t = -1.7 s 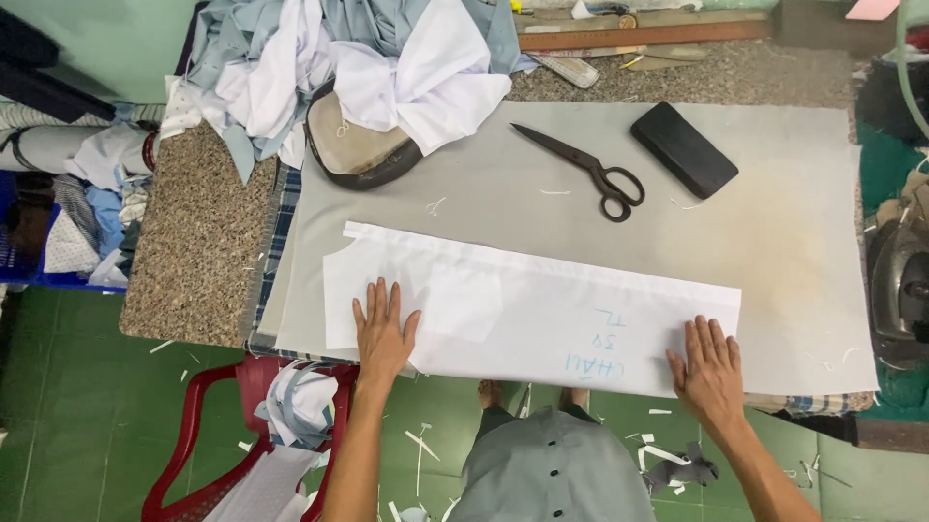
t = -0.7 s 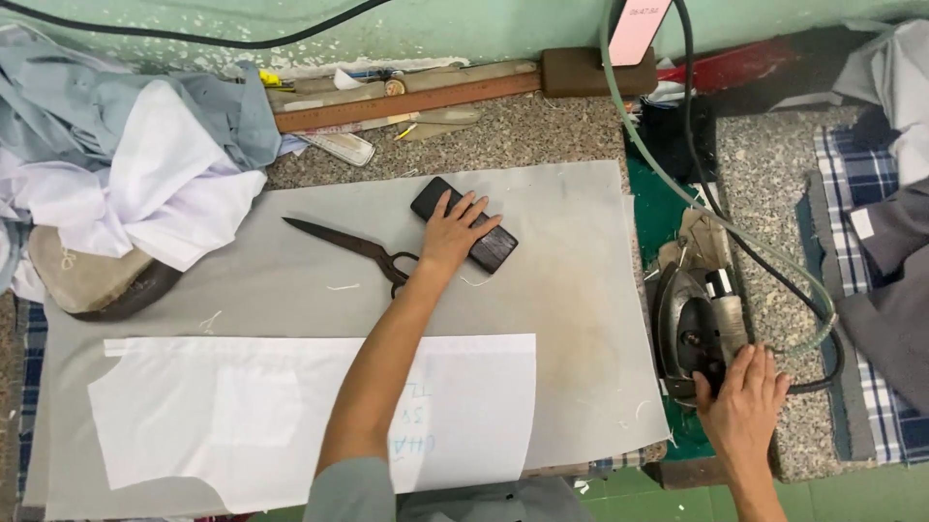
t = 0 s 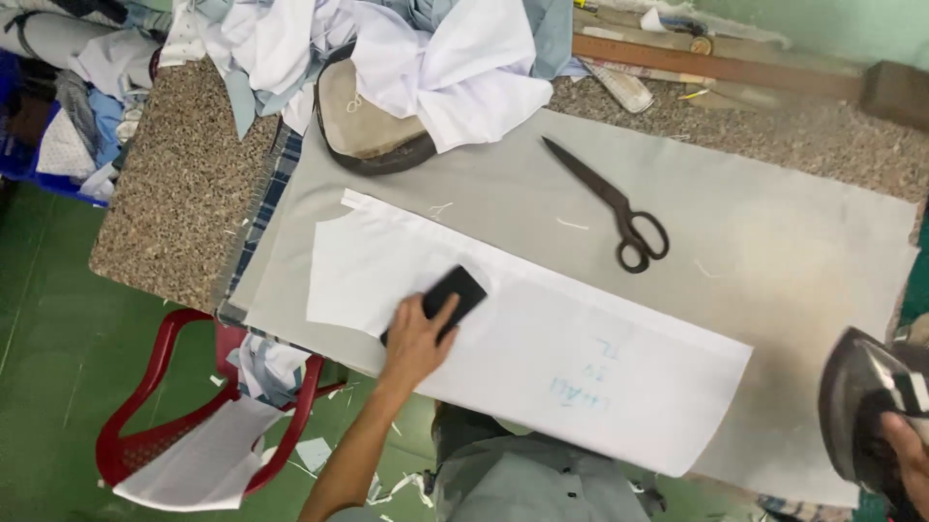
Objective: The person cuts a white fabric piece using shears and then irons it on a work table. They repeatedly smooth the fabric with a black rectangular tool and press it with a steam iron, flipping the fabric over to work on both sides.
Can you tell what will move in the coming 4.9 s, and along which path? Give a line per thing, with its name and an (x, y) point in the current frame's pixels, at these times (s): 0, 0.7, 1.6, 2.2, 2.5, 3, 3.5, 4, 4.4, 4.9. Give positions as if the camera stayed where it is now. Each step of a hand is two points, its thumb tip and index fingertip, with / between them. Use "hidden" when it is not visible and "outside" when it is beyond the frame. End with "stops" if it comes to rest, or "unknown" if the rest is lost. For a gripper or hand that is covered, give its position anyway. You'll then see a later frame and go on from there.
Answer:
black rectangular block: (436, 306) (335, 262) (330, 263) (330, 261) (331, 261) (332, 260) (333, 260) (480, 347) (460, 332) (506, 348)
steam iron: (685, 383) (467, 349) (502, 366) (523, 374) (541, 388) (567, 405) (607, 428) (707, 490) (828, 377) (832, 329)
left hand: (459, 328)/(457, 296) (364, 283)/(347, 248) (362, 284)/(342, 247) (365, 288)/(344, 248) (364, 288)/(343, 247) (364, 287)/(343, 245) (357, 280)/(348, 251) (487, 373)/(512, 356) (470, 360)/(496, 328) (516, 375)/(543, 343)

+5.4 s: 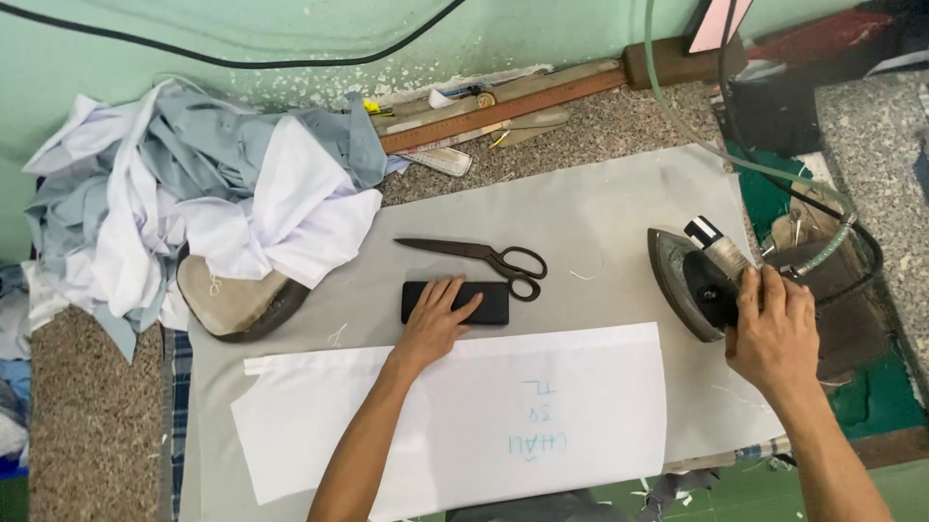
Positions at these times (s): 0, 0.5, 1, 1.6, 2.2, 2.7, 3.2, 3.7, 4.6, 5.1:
white fabric shirt panel: (453, 421) (453, 421) (463, 405) (512, 403) (446, 427) (439, 434) stops
black rectangular block: (456, 302) (457, 233) (458, 229) (458, 229) (458, 229) (458, 229) (478, 286) (346, 425) (298, 420) (298, 420)
steam iron: (707, 283) (707, 274) (718, 266) (718, 266) (718, 266) (705, 258) (709, 257) (719, 259) (712, 260) (536, 325)
large dark tailor's shears: (486, 255) (487, 202) stops
left hand: (468, 323)/(481, 295) (467, 277)/(486, 248) outside/(465, 518) (368, 498)/(341, 477) (325, 503)/(297, 470) (462, 282)/(440, 247) (503, 302)/(472, 276) (374, 430)/(342, 418) (764, 465)/(747, 433) (615, 472)/(600, 477)
right hand: (737, 322)/(751, 269) (719, 317)/(748, 257) (633, 458)/(637, 419) (680, 491)/(682, 438) (584, 492)/(589, 454) (702, 278)/(708, 257) (697, 237)/(717, 204) (702, 230)/(724, 200) (706, 255)/(705, 244) (501, 370)/(480, 334)

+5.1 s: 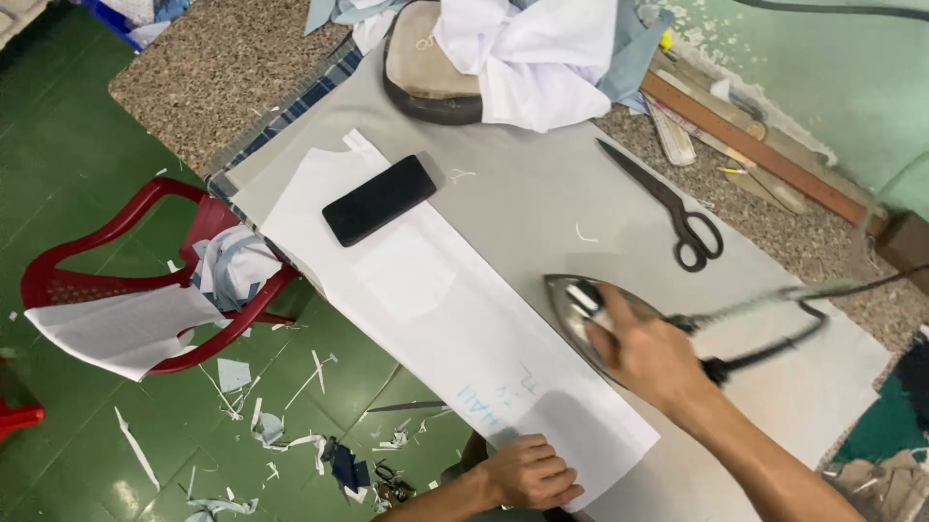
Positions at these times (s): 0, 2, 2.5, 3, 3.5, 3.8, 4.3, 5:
steam iron: (617, 331) (478, 310) (557, 347) (593, 374) (615, 391) (631, 404) (666, 440) (696, 488)
left hand: (585, 486)/(564, 477) outside/(660, 478) (689, 512)/(658, 447) (689, 509)/(655, 445) (690, 521)/(671, 462) outside/(698, 516) outside/(613, 502) outside/(617, 518)
right hand: (592, 327)/(599, 287) (434, 307)/(454, 298) (516, 336)/(543, 330) (555, 362)/(582, 355) (584, 385)/(603, 378) (594, 393)/(624, 388) (633, 431)/(661, 426) (671, 484)/(700, 480)

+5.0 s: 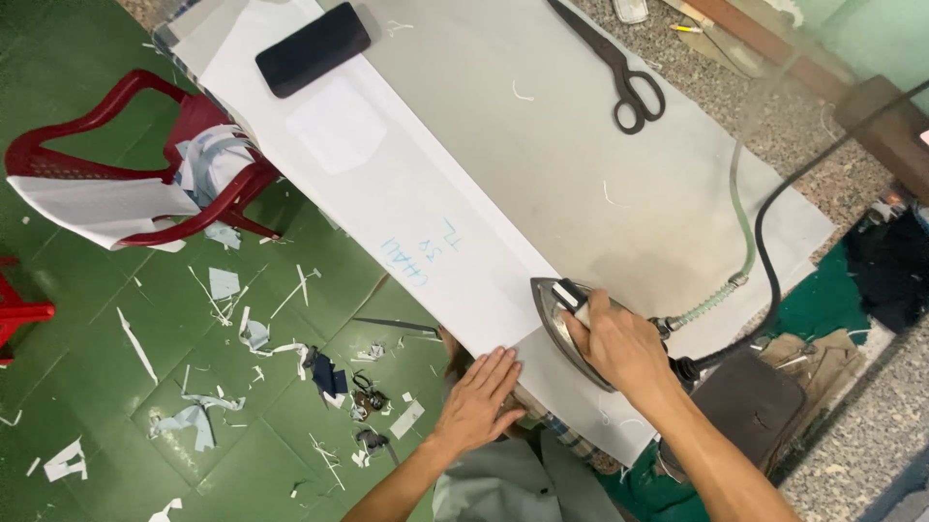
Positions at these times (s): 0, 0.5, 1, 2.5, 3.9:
black rectangular block: (312, 49) (312, 49) (361, 82) (447, 189) (547, 292)
steam iron: (598, 334) (606, 361) (599, 368) (687, 306) (653, 393)
left hand: (526, 413)/(522, 363) (370, 111)/(350, 67) (368, 110)/(368, 61) (433, 200)/(481, 183) (519, 306)/(577, 289)
right hand: (566, 317)/(597, 317) (581, 360)/(610, 349) (576, 367)/(606, 357) (685, 274)/(695, 274) (649, 367)/(681, 380)

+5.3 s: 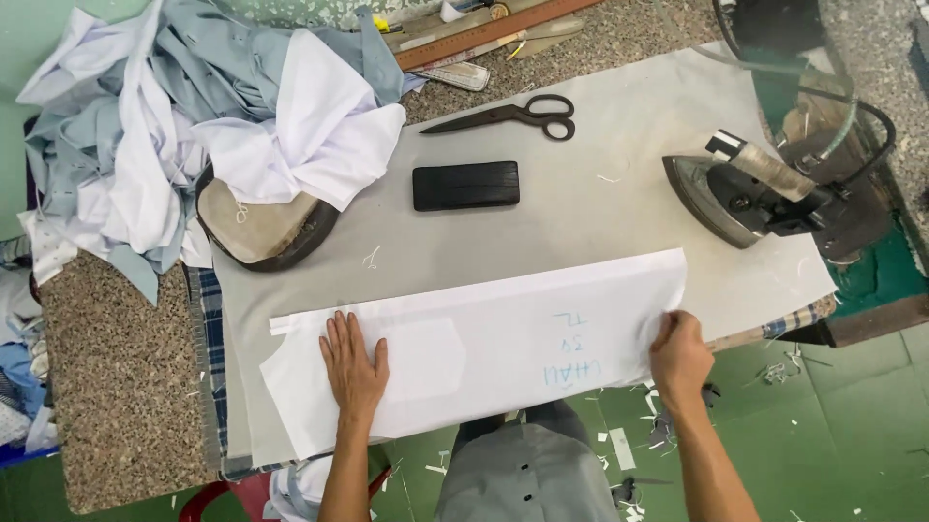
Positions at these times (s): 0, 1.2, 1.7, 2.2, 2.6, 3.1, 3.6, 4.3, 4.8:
white fabric shirt panel: (479, 348) (512, 357) (504, 357) (542, 353) (525, 344) stops
black rectangular block: (466, 186) (466, 186) (466, 186) (466, 186) (469, 184) (598, 285) (666, 292) stops
steam iron: (743, 191) (743, 191) (743, 191) (743, 191) (740, 189) (730, 184) (720, 159) (554, 301) (481, 308)
left hand: (383, 340)/(351, 315) (436, 369)/(402, 344) (431, 369)/(387, 361) (436, 333)/(391, 324) (493, 205)/(476, 170) (632, 293)/(597, 279) (567, 326)/(540, 300) (413, 351)/(387, 335) (390, 353)/(365, 337)
right hand: (669, 318)/(676, 319) (703, 352)/(705, 360) (680, 357)/(700, 340) (710, 275)/(708, 253) (782, 219)/(781, 171) (735, 179)/(742, 154) (719, 168)/(712, 128) (533, 338)/(530, 304) (442, 345)/(452, 314)

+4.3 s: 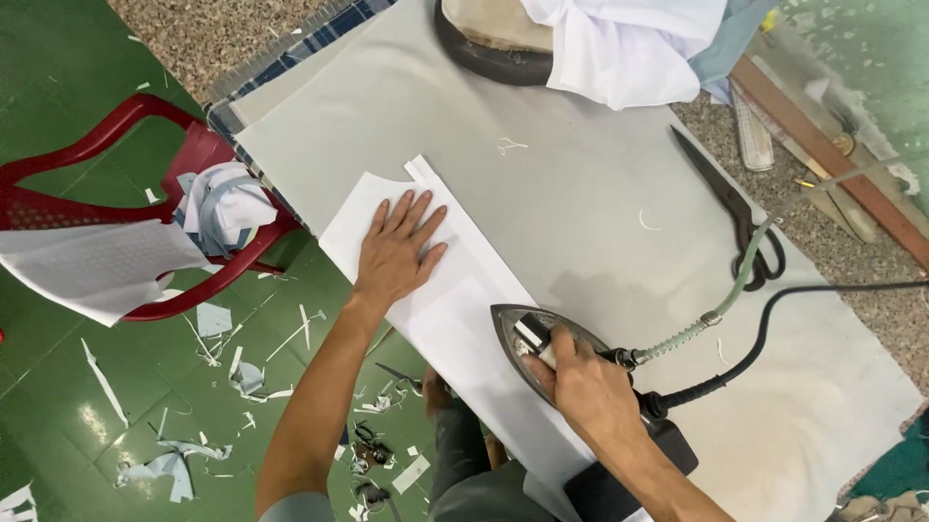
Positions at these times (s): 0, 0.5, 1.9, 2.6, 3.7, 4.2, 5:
black rectangular block: (633, 473) (633, 473) hidden (517, 310) (521, 299) (418, 197) (415, 194)
steam iron: (563, 360) (518, 289) (468, 209) (453, 179) (448, 152) (554, 149) (561, 215)
left hand: (443, 243)/(444, 208) (426, 220)/(428, 185) unknown
right hand: (530, 362)/(560, 339) (472, 271)/(508, 263) (417, 173)/(451, 171) (394, 142)/(429, 143) (399, 115)/(426, 103) (546, 122)/(569, 90) (555, 186)/(579, 176)

